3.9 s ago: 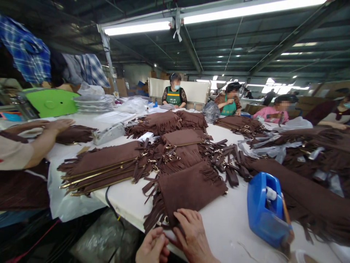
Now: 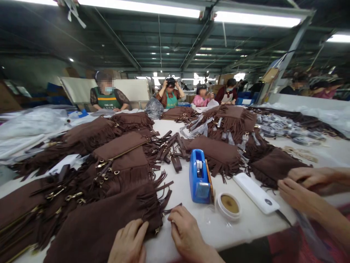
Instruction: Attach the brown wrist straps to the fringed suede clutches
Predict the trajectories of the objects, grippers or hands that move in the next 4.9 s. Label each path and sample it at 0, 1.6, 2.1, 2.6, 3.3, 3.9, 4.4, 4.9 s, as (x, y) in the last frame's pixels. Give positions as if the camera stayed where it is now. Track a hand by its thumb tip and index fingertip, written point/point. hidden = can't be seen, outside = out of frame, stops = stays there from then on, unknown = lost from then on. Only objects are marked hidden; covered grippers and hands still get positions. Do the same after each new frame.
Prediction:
brown fringed suede clutch: (104, 223) hidden (120, 200) stops
brown wrist strap with gold clasp: hidden (174, 178) (174, 203) (181, 181) (188, 186) (213, 192) (205, 200) (204, 255)
brown wrist strap with gold clasp: hidden hidden hidden (165, 208) (165, 205) (174, 176) stops
right hand: (176, 227)/(167, 223) (178, 187)/(176, 183) (231, 197)/(222, 201) unknown

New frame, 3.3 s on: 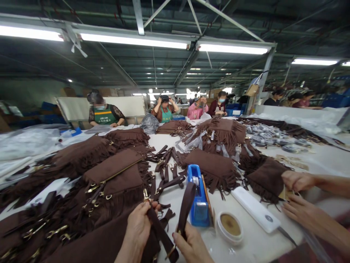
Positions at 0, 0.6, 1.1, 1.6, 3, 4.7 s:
brown fringed suede clutch: (101, 243) (101, 243) (101, 243) (101, 243) outside outside
brown wrist strap with gold clasp: (185, 208) (210, 214) (202, 224) outside (170, 237) (171, 238)
brown wrist strap with gold clasp: (161, 234) (169, 197) (172, 194) stops
brown wrist strap with gold clasp: (171, 183) (177, 176) (173, 185) stops
left hand: (151, 204)/(150, 202) (169, 183)/(167, 184) unknown
right hand: (173, 234)/(170, 234) (196, 233)/(196, 239) (180, 250)/outside outside (163, 246)/(160, 250) (168, 245)/(166, 245)

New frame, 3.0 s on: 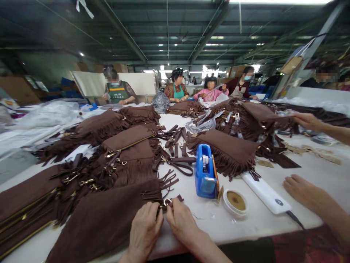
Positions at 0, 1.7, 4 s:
brown fringed suede clutch: (107, 219) (108, 216) (79, 241)
right hand: (171, 206)/(168, 209) (176, 206)/(173, 205) (122, 220)/(117, 215)

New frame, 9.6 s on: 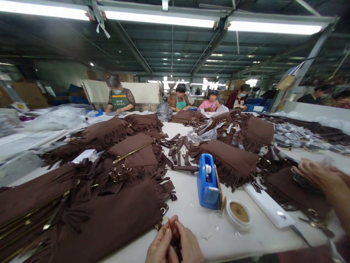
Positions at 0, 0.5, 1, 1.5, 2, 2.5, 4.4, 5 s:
brown fringed suede clutch: (112, 219) (112, 219) (112, 219) (107, 222) (108, 222) (107, 230) (115, 222) (108, 220)
brown wrist strap with gold clasp: (175, 237) outside outside (189, 258) (189, 239) (179, 220) hidden (132, 253)
left hand: (171, 226)/(175, 218) (171, 241)/(165, 262) (175, 247)/outside (161, 214)/(157, 209) (155, 219)/(157, 212) (155, 214)/(156, 215) (54, 248)/(53, 248) (105, 209)/(108, 210)

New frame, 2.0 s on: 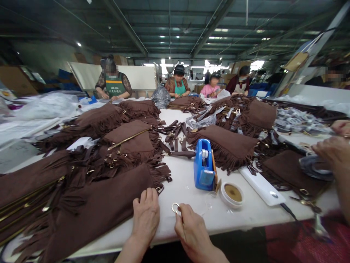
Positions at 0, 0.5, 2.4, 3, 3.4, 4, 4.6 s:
brown fringed suede clutch: (101, 205) (101, 211) (106, 204) (88, 203) (91, 207) (117, 200) (119, 199)
brown wrist strap with gold clasp: (181, 218) (172, 201) hidden (99, 240) stops
left hand: (151, 201)/(154, 194) (151, 196)/(153, 197) (48, 229)/(49, 228) (94, 193)/(99, 194) (100, 206)/(102, 197) (112, 206)/(116, 203) (113, 207)/(113, 208)
right hand: (181, 214)/(177, 212) (170, 198)/(169, 198) unknown

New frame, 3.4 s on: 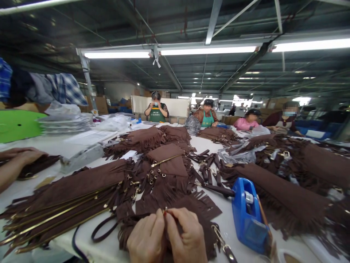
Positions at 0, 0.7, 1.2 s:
brown fringed suede clutch: (175, 219) (183, 221) (184, 220)
left hand: (160, 220)/(162, 212) (162, 225)/(164, 223) (167, 226)/(163, 227)
right hand: (170, 217)/(164, 218) (172, 219)/(171, 228) (172, 223)/(169, 231)

